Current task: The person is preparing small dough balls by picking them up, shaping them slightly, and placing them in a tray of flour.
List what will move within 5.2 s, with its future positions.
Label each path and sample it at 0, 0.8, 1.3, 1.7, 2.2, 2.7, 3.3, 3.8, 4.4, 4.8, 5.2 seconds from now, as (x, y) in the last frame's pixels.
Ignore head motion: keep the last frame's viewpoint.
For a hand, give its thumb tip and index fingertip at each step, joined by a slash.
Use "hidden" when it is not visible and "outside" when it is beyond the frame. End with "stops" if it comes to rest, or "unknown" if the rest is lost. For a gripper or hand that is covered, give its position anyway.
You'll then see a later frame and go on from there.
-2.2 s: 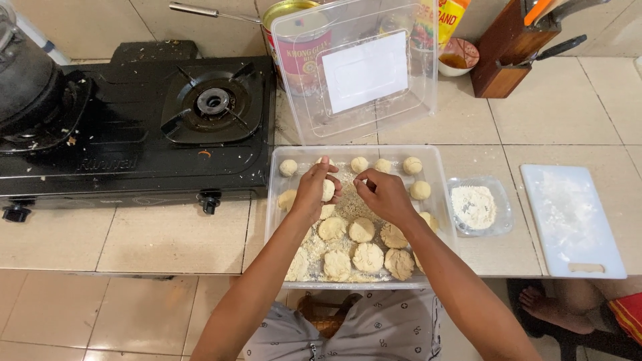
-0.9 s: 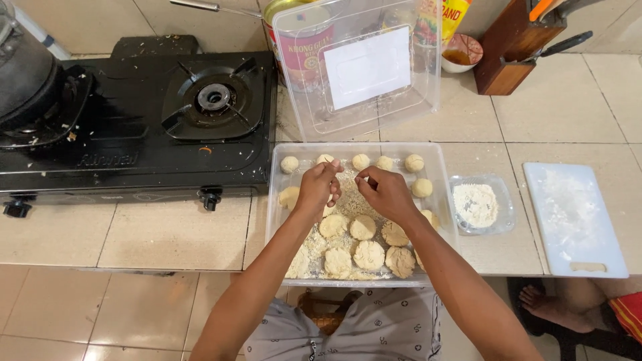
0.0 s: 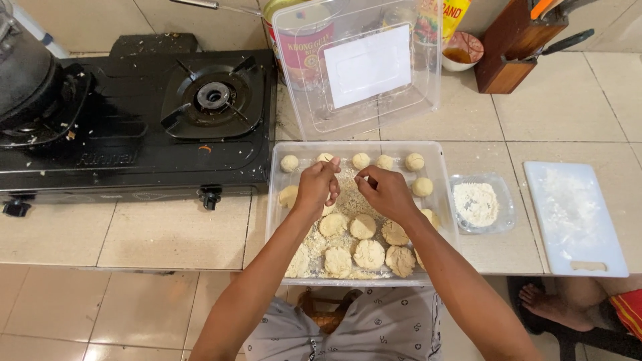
small pale dough ball: (328, 186) (327, 189) (334, 173) (343, 186) (345, 178) (347, 182) (355, 188) (357, 189) (356, 187) (352, 190) (355, 192)
left hand: (336, 158)/(338, 171) (327, 154)/(335, 170) (335, 140)/(342, 153) (333, 149)/(347, 162) (339, 150)/(350, 165) (349, 152)/(363, 175) (357, 163)/(366, 185) (360, 165)/(369, 186) (357, 168)/(367, 183) (357, 161)/(364, 187) (360, 168)/(365, 186)
right hand: (358, 180)/(359, 180) (360, 181)/(359, 179) (362, 176)/(361, 173) (343, 198)/(346, 175) (352, 184)/(354, 168) (340, 201)/(342, 162) (347, 203)/(341, 176) (353, 201)/(348, 178) (348, 198)/(341, 175) (354, 190)/(341, 168) (353, 195)/(346, 185)

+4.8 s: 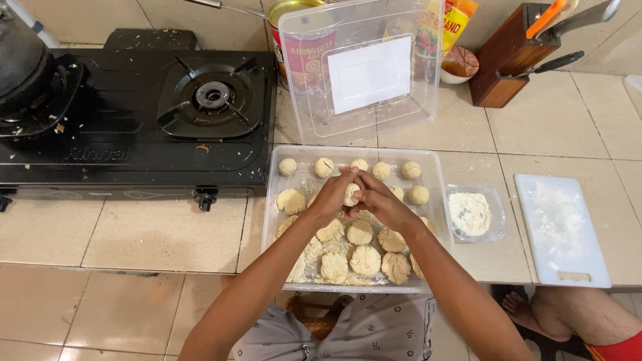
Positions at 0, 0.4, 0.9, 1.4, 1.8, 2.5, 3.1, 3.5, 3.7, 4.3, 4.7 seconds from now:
left hand: (358, 166)/(363, 192) (359, 173)/(363, 191) (359, 177)/(369, 190) (360, 180)/(370, 195) (357, 181)/(368, 195) (357, 179)/(366, 192) (358, 170)/(364, 179) (359, 168)/(362, 185) stops
right hand: (354, 195)/(341, 172) (351, 200)/(344, 189) (352, 203)/(344, 186) (356, 200)/(350, 186) (357, 197)/(348, 182) (354, 201)/(343, 183) (356, 195)/(349, 163) (347, 206)/(341, 169) (348, 208)/(342, 173) (353, 204)/(346, 177) (349, 197)/(340, 174)

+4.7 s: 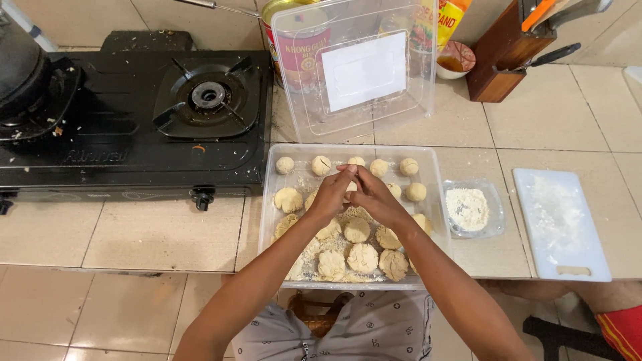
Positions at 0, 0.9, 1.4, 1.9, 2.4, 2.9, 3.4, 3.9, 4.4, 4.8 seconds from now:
small pale dough ball: (351, 188) (349, 188) (346, 188) (346, 182) (346, 176) (343, 173) (345, 179) (344, 177) (339, 178) (339, 179)
left hand: (353, 165)/(360, 185) (351, 163)/(360, 185) (359, 172)/(357, 178) (355, 169)/(352, 175) (355, 145)/(361, 160) (345, 156)/(355, 150) (359, 159)/(357, 157) (348, 154)/(354, 150) (342, 140)/(352, 160) (345, 144)/(352, 156)
right hand: (344, 194)/(335, 171) (341, 195)/(334, 170) (368, 169)/(364, 165) (366, 170)/(362, 169) (377, 149)/(373, 149) (371, 155)/(370, 156) (374, 158)/(372, 160) stops

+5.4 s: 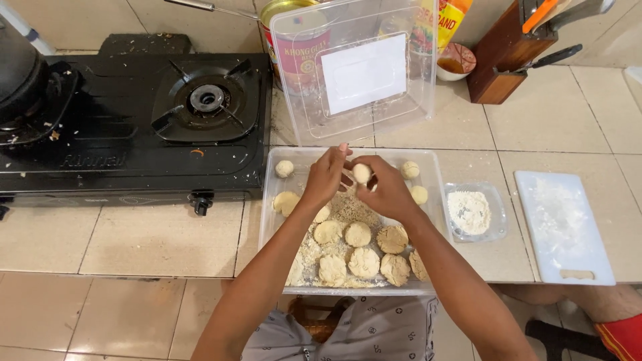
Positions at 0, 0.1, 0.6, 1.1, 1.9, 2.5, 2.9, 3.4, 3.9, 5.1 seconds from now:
right hand: (359, 187)/(354, 161) (367, 190)/(357, 162) (354, 168)/(362, 193) (346, 190)/(353, 184) (360, 167)/(373, 193) (348, 188)/(354, 180) (362, 168)/(371, 190) (347, 186)/(355, 182) (353, 173)/(359, 185) (346, 180)/(358, 188)

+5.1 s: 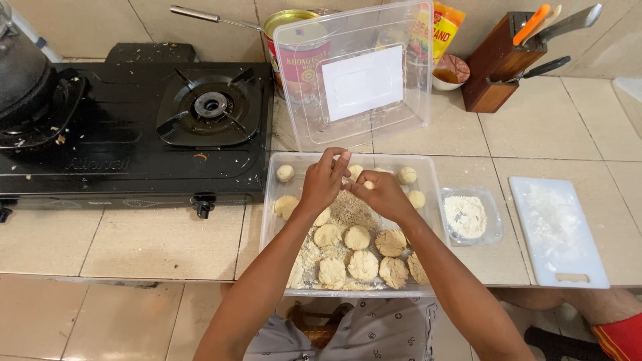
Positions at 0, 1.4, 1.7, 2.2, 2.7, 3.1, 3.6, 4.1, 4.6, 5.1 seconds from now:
small pale dough ball: (369, 185) (364, 187) (366, 189) (365, 185) (367, 187) (360, 195) (363, 187) (365, 189) (356, 195) hidden
right hand: (345, 184)/(357, 192) (342, 194)/(354, 193) (346, 189)/(357, 199) (342, 193)/(350, 188) (348, 180)/(350, 193) (338, 202)/(342, 201) (344, 188)/(351, 191) (343, 195)/(346, 193) (342, 205)/(346, 195) (347, 186)/(354, 194)

